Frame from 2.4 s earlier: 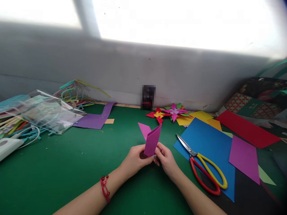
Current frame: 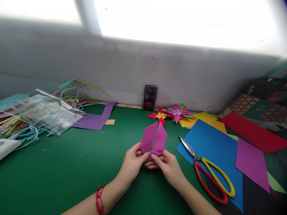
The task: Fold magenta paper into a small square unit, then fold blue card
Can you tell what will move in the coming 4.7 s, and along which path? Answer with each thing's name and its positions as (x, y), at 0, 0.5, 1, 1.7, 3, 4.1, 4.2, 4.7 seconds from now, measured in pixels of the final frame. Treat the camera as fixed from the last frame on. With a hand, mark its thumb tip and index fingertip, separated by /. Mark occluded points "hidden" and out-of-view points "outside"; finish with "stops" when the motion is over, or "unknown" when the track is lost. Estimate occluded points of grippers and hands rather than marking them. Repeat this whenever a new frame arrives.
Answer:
folded magenta paper: (154, 140) (159, 146) (161, 147) (167, 149) stops
left hand: (152, 151)/(151, 144) (153, 156)/(152, 142) (150, 156)/(149, 137) (157, 160)/(165, 166) (157, 162)/(157, 174) (158, 162)/(158, 175) (158, 161)/(158, 173) (157, 163)/(156, 176)
right hand: (153, 156)/(150, 152) (153, 153)/(161, 168) (152, 153)/(153, 150) (162, 146)/(162, 153) (158, 151)/(158, 150) (158, 150)/(160, 153) (159, 149)/(161, 151) (160, 146)/(162, 152)

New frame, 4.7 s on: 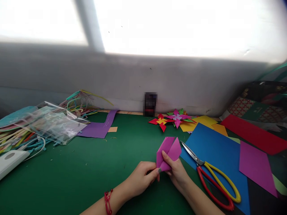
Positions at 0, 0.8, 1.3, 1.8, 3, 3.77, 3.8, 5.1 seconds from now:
folded magenta paper: (168, 153) (168, 153) (166, 154) (160, 148) (152, 159) (152, 158) (152, 158) (152, 152)
left hand: (160, 169)/(159, 183) (160, 167)/(159, 183) (157, 159)/(162, 172) (156, 157)/(158, 164) (156, 163)/(154, 178) (155, 159)/(157, 160) (154, 159)/(157, 161) (144, 145)/(141, 149)
right hand: (162, 151)/(164, 158) (162, 153)/(165, 159) (161, 153)/(163, 159) (159, 155)/(159, 156) (158, 169)/(157, 171) (155, 170)/(154, 168) (154, 170)/(153, 167) (163, 151)/(164, 157)

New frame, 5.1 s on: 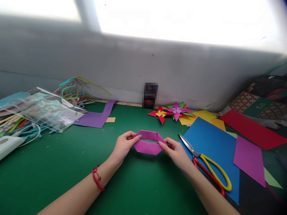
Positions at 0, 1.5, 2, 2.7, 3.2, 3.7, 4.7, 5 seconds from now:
folded magenta paper: (149, 143) (156, 166) (154, 168) (151, 178) (147, 179) (145, 176) (146, 176) (143, 172)
left hand: (142, 136)/(139, 139) (155, 147)/(157, 150) (156, 151)/(158, 153) (152, 148)/(148, 158) (152, 152)/(151, 161) (153, 153)/(151, 159) (157, 168)/(153, 153) (153, 165)/(153, 160)
right hand: (161, 142)/(161, 148) (164, 147)/(157, 145) (163, 149)/(156, 149) (159, 156)/(156, 158) (157, 163)/(157, 166) (154, 158)/(154, 164) (159, 150)/(156, 152) (160, 149)/(153, 149)

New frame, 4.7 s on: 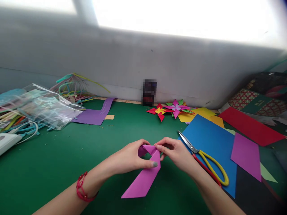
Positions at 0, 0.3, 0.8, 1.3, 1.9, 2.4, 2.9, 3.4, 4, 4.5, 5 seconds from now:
folded magenta paper: (145, 171) (142, 168) (145, 167) (145, 167) (147, 166) (147, 170) (144, 171) (145, 172) (145, 168) (149, 173) (148, 171)
left hand: (155, 164)/(152, 150) (151, 161)/(152, 156) (154, 160)/(158, 151) (154, 160)/(157, 152) (156, 155)/(158, 153) (156, 154)/(156, 158) (154, 157)/(157, 160) (153, 158)/(147, 165) (156, 162)/(147, 167) (159, 158)/(154, 164) (159, 153)/(157, 155)
right hand: (158, 146)/(155, 148) (159, 146)/(152, 145) (161, 145)/(148, 140) (160, 144)/(148, 141) (163, 143)/(150, 142) (162, 147)/(149, 141) (160, 151)/(148, 143) (161, 149)/(150, 145) (159, 148)/(149, 146) (162, 148)/(156, 150) (160, 151)/(164, 165)

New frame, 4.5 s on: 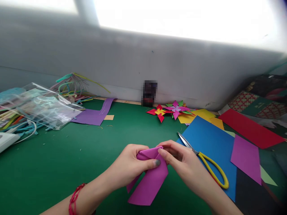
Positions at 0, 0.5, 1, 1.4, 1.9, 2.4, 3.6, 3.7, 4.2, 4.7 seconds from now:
folded magenta paper: (148, 175) (147, 173) (147, 166) (146, 166) (147, 159) (148, 167) (142, 184) (141, 184) (143, 181) (146, 180)
left hand: (159, 160)/(154, 166) (159, 155)/(157, 157) (153, 143)/(155, 153) (151, 143)/(155, 151) (155, 152)/(154, 146) (151, 142)/(149, 158) (152, 146)/(141, 156) (152, 144)/(141, 155) (150, 140)/(142, 153) (150, 141)/(141, 153)
right hand: (161, 150)/(156, 151) (160, 153)/(164, 168) (159, 150)/(167, 164) (157, 150)/(166, 162) (156, 146)/(159, 156) (157, 149)/(164, 159) (152, 161)/(158, 169) (152, 160)/(158, 169) (152, 156)/(153, 165) (151, 156)/(152, 164)

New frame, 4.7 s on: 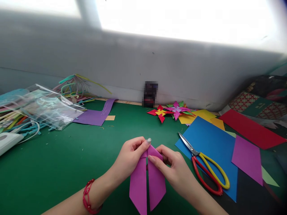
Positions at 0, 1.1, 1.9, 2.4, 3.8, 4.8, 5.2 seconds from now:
folded magenta paper: (148, 179) (149, 182) (149, 173) (151, 182) (152, 159) (152, 163) (151, 153)
left hand: (151, 140)/(142, 153) (152, 143)/(143, 155) (148, 137)/(143, 149) (153, 144)/(145, 158) (146, 140)/(150, 150) (146, 144)/(154, 156) (150, 149)/(157, 146)
right hand: (151, 156)/(153, 163) (164, 142)/(159, 135) (155, 152)/(158, 164) (154, 152)/(157, 166) (161, 143)/(159, 151) (156, 148)/(153, 148) (157, 145)/(154, 139)

